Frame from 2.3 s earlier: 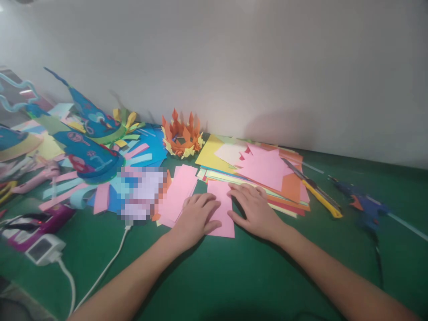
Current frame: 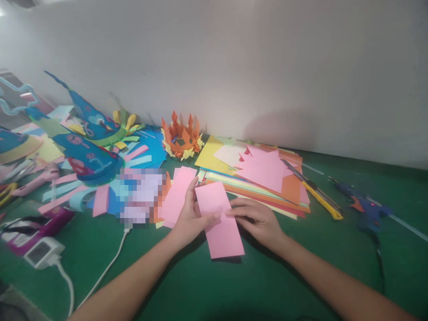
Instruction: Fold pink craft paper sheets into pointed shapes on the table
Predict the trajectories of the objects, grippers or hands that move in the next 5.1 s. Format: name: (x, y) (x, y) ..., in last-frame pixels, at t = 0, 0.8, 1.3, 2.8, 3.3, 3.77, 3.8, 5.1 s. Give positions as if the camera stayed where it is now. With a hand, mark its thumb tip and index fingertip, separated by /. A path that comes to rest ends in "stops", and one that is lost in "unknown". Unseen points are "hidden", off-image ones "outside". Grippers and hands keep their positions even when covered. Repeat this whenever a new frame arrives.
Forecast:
square pink paper sheet: (219, 219) (216, 209) (219, 208) (222, 225) (221, 227) (221, 227) (221, 227) (223, 221)
left hand: (220, 210)/(197, 177) (217, 208)/(212, 193) (225, 218)/(219, 192) (218, 209)/(216, 208) (217, 209)/(214, 211) (218, 209)/(213, 211) (218, 209)/(213, 211) (212, 206)/(212, 207)
right hand: (236, 215)/(227, 215) (233, 215)/(231, 217) (233, 211)/(237, 214) (233, 212)/(233, 218) (232, 213)/(232, 219) (232, 213)/(231, 219) (232, 213)/(231, 219) (233, 206)/(235, 204)

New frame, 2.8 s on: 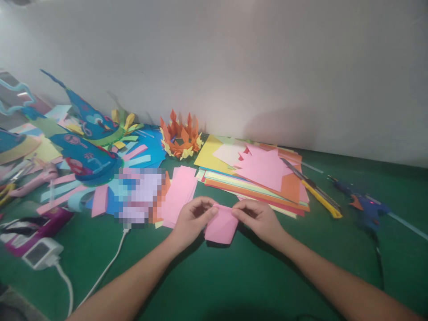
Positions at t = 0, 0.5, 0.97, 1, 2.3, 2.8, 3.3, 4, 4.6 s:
square pink paper sheet: (221, 225) (221, 226) (221, 226) (221, 226) (223, 220) (218, 220) (217, 221) (221, 206) (234, 197)
left hand: (217, 208)/(215, 207) (217, 208)/(214, 210) (217, 208)/(212, 210) (217, 208)/(212, 210) (212, 205)/(212, 206) (211, 209)/(221, 213) (210, 208)/(218, 213) (210, 198)/(209, 196) (191, 198)/(196, 190)
right hand: (233, 212)/(233, 217) (232, 212)/(232, 218) (232, 212)/(231, 218) (232, 212)/(231, 218) (233, 206)/(234, 203) (229, 210)/(231, 215) (228, 237)/(233, 239) (230, 220)/(226, 197) (246, 198)/(244, 211)

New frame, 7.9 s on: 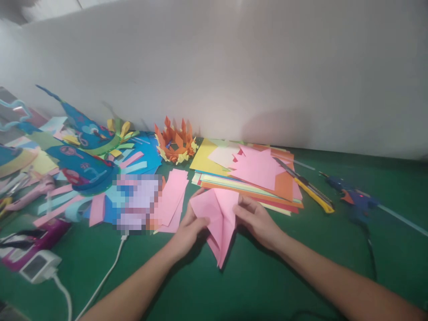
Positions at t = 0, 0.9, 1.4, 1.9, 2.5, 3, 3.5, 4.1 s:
square pink paper sheet: (217, 220) (221, 228) (220, 230) stops
left hand: (209, 217)/(200, 189) (214, 225)/(221, 218) (216, 229)/(216, 210) (217, 230)/(220, 208) (217, 231)/(220, 208) (215, 230)/(219, 210) (216, 230)/(218, 209) (215, 230)/(216, 206)
right hand: (233, 207)/(234, 211) (233, 204)/(227, 200) (225, 219)/(219, 217) (225, 222)/(217, 217) (225, 224)/(216, 218) stops

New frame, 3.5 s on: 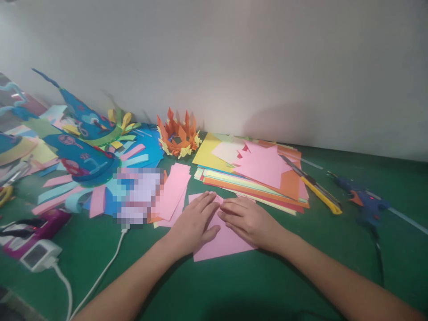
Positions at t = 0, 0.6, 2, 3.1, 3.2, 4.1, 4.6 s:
left hand: (217, 226)/(221, 205) (217, 226)/(218, 202) (217, 221)/(218, 209) (217, 223)/(217, 208) (218, 223)/(218, 209) (202, 203)/(195, 187) (206, 207)/(211, 210)
right hand: (227, 221)/(218, 216) (227, 223)/(218, 217) (226, 219)/(219, 215) (231, 206)/(224, 201) (230, 207)/(221, 199) (235, 209)/(216, 200) (233, 210)/(217, 200)

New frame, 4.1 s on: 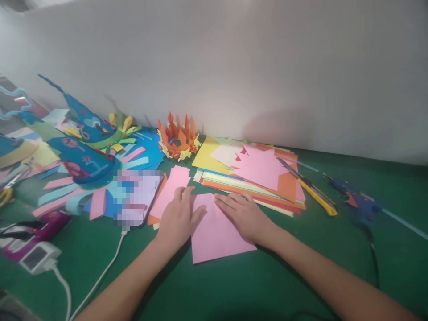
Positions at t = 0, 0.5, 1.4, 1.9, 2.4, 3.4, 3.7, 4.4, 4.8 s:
square pink paper sheet: (219, 228) (220, 228) (219, 229) (219, 229) (219, 229) (219, 229) (218, 233) (215, 239) (216, 239)
left hand: (202, 205)/(194, 189) (205, 209)/(210, 211) (211, 217)/(216, 221) (213, 217)/(215, 224) (211, 217)/(212, 219) (209, 225)/(211, 226) (201, 222)/(189, 235) (192, 216)/(204, 222) (183, 229)/(207, 219)
right hand: (234, 211)/(215, 202) (231, 212)/(216, 202) (225, 216)/(216, 211) (224, 219)/(214, 214) (226, 219)/(213, 215) (226, 219)/(213, 215) (226, 221)/(211, 217) (222, 226)/(209, 221) (221, 226)/(209, 219)

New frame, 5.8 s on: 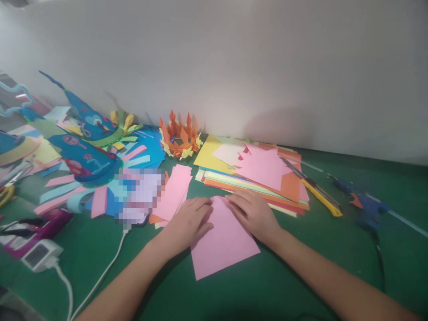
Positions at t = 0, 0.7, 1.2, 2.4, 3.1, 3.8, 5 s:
left hand: (212, 224)/(213, 214) (212, 216)/(219, 209) (212, 217)/(217, 207) stops
right hand: (231, 203)/(224, 200) (232, 210)/(225, 210) (233, 212)/(224, 210) (232, 212)/(225, 211) (231, 212)/(225, 213) (223, 216)/(217, 202) (227, 207)/(228, 206)

